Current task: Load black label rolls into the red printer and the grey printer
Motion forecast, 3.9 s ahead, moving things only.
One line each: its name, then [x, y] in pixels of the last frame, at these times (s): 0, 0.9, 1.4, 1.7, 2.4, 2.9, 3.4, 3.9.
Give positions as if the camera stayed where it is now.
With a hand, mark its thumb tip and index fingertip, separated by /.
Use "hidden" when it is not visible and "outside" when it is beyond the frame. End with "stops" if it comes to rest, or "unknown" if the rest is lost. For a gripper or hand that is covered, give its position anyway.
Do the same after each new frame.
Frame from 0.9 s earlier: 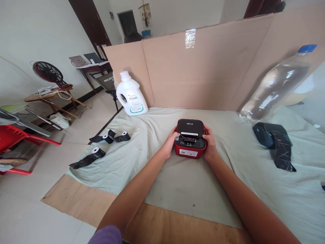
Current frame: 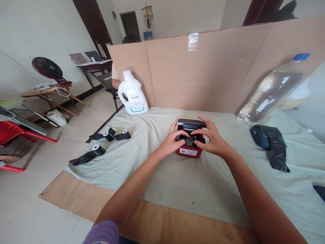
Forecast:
left hand: [183, 141]/[189, 137] [187, 137]/[190, 138] [187, 139]/[190, 139] [186, 140]/[189, 137] [180, 133]/[181, 129] stops
right hand: [196, 141]/[192, 136] [202, 130]/[205, 113] [201, 123]/[205, 110] [203, 132]/[203, 122] [201, 134]/[198, 124] [203, 133]/[199, 123] [201, 135]/[199, 125] [204, 141]/[201, 132]

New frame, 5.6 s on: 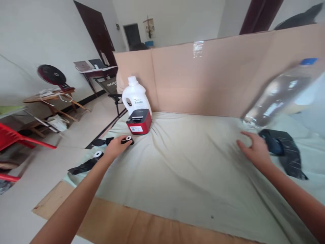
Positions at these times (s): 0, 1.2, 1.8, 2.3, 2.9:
small dark grey printer: [276, 142] [205, 150] [199, 153] [198, 157] [199, 153]
black label roll: [292, 155] [214, 166] [204, 171] [204, 177] [197, 170]
right hand: [235, 141]/[238, 134] [200, 152]/[212, 136] [193, 150]/[206, 139] [192, 151]/[206, 141] [212, 150]/[210, 152]

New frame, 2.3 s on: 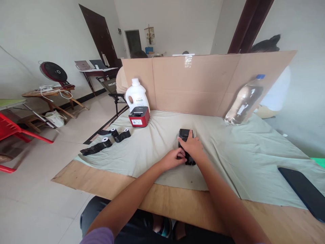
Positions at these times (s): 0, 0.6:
left hand: [186, 160]/[184, 157] [180, 132]/[180, 131]
right hand: [181, 137]/[192, 131] [196, 137]/[195, 140]

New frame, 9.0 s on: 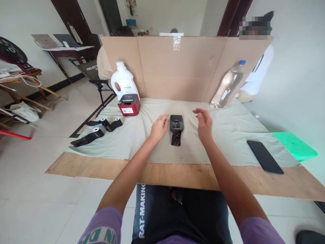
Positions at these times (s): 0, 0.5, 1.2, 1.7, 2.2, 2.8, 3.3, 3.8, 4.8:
black label roll: [176, 136] [176, 136] [176, 136] [176, 136] [177, 127] [176, 115] [136, 105] [109, 128] [118, 131]
black label roll: [117, 123] [117, 123] [117, 123] [117, 123] [117, 123] [117, 123] [117, 123] [117, 123] [173, 116]
left hand: [167, 121]/[169, 116] [166, 126]/[171, 123] [171, 123]/[171, 121] [172, 124]/[171, 121] [172, 124]/[171, 121] [170, 122]/[171, 120] [169, 124]/[171, 121] [168, 122]/[171, 121] [170, 124]/[169, 117]
right hand: [196, 115]/[193, 112] [181, 121]/[182, 117] [188, 121]/[185, 120] [181, 115]/[178, 114] [176, 122]/[177, 120] [181, 108]/[181, 109] [136, 103]/[138, 107] [107, 126]/[110, 125] [177, 116]/[173, 113]

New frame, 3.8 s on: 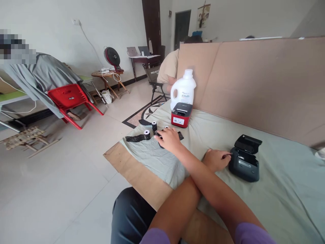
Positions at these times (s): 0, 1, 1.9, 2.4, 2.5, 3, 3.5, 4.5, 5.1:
small dark grey printer: [245, 161] [245, 161] [244, 160] [246, 165] [245, 166] [243, 163] [259, 170] outside outside
black label roll: [160, 137] [167, 144] stops
black label roll: [180, 136] [260, 163] [251, 164] [256, 177] [256, 179] [252, 174] [269, 183] outside outside
left hand: [230, 156]/[233, 155] [236, 162]/[236, 150] [238, 170]/[248, 170] [238, 171]/[248, 171] [239, 171]/[248, 170] [238, 165]/[240, 156] [256, 184]/[254, 152] outside [175, 112]/[172, 110]
right hand: [158, 134]/[160, 132] [262, 161]/[251, 151] [247, 154]/[240, 152] [257, 156]/[261, 157] [259, 162]/[259, 162] [250, 160]/[247, 152] [291, 169]/[275, 162] outside [197, 125]/[201, 116]

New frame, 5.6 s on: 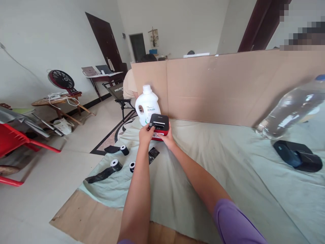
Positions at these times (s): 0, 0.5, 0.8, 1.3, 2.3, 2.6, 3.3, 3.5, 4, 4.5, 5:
red printer with black lid: [159, 127] [223, 146] [220, 154] [218, 154] [218, 155] [217, 154] [217, 155] [217, 153] [220, 154] [221, 154] [223, 152]
black label roll: hidden hidden hidden hidden hidden hidden hidden [221, 148] [221, 146] [186, 140] [153, 135]
left hand: [153, 128]/[154, 127] [223, 157]/[213, 141] [223, 167]/[210, 149] [219, 167]/[209, 150] [219, 167]/[209, 156] [221, 166]/[209, 157] [218, 166]/[211, 154] [218, 165]/[212, 153] [218, 165]/[211, 152] [220, 166]/[212, 152] [221, 166]/[212, 151]
right hand: [156, 133]/[167, 121] [229, 159]/[239, 136] [230, 170]/[237, 145] [224, 169]/[237, 146] [221, 169]/[231, 152] [221, 169]/[231, 152] [221, 168]/[237, 145] [225, 168]/[233, 147] [229, 142]/[221, 141] unknown

